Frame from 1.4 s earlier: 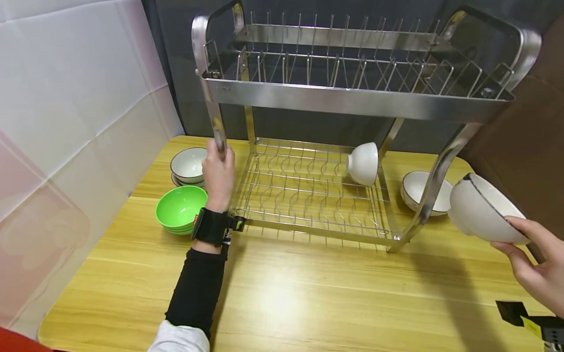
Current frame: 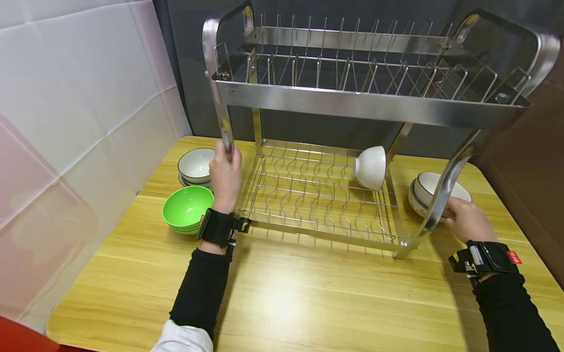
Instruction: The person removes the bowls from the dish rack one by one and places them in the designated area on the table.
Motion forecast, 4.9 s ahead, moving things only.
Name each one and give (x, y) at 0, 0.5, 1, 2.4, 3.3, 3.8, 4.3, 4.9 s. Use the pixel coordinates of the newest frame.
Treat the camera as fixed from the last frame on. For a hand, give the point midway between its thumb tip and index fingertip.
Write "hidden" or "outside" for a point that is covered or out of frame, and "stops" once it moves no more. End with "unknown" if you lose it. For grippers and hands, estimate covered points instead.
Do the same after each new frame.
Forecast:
right hand: (451, 215) (451, 216) (451, 218) (456, 228) (367, 172) (381, 161) (382, 167) (384, 159)

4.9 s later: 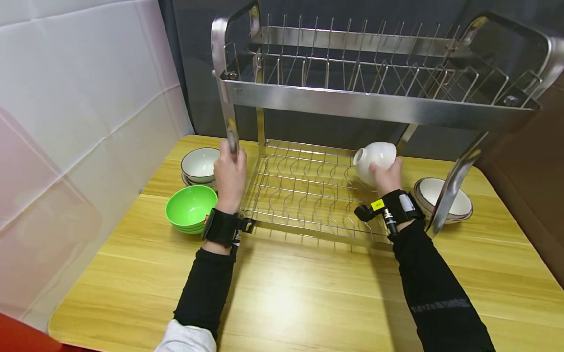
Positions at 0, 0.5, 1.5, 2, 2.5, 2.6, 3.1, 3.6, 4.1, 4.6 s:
white bowl with dark rim and flower print: (375, 162) (364, 159) (392, 214) (442, 207) (487, 201) (479, 196) (457, 187) (449, 189) stops
right hand: (389, 160) (377, 156) (413, 234) unknown

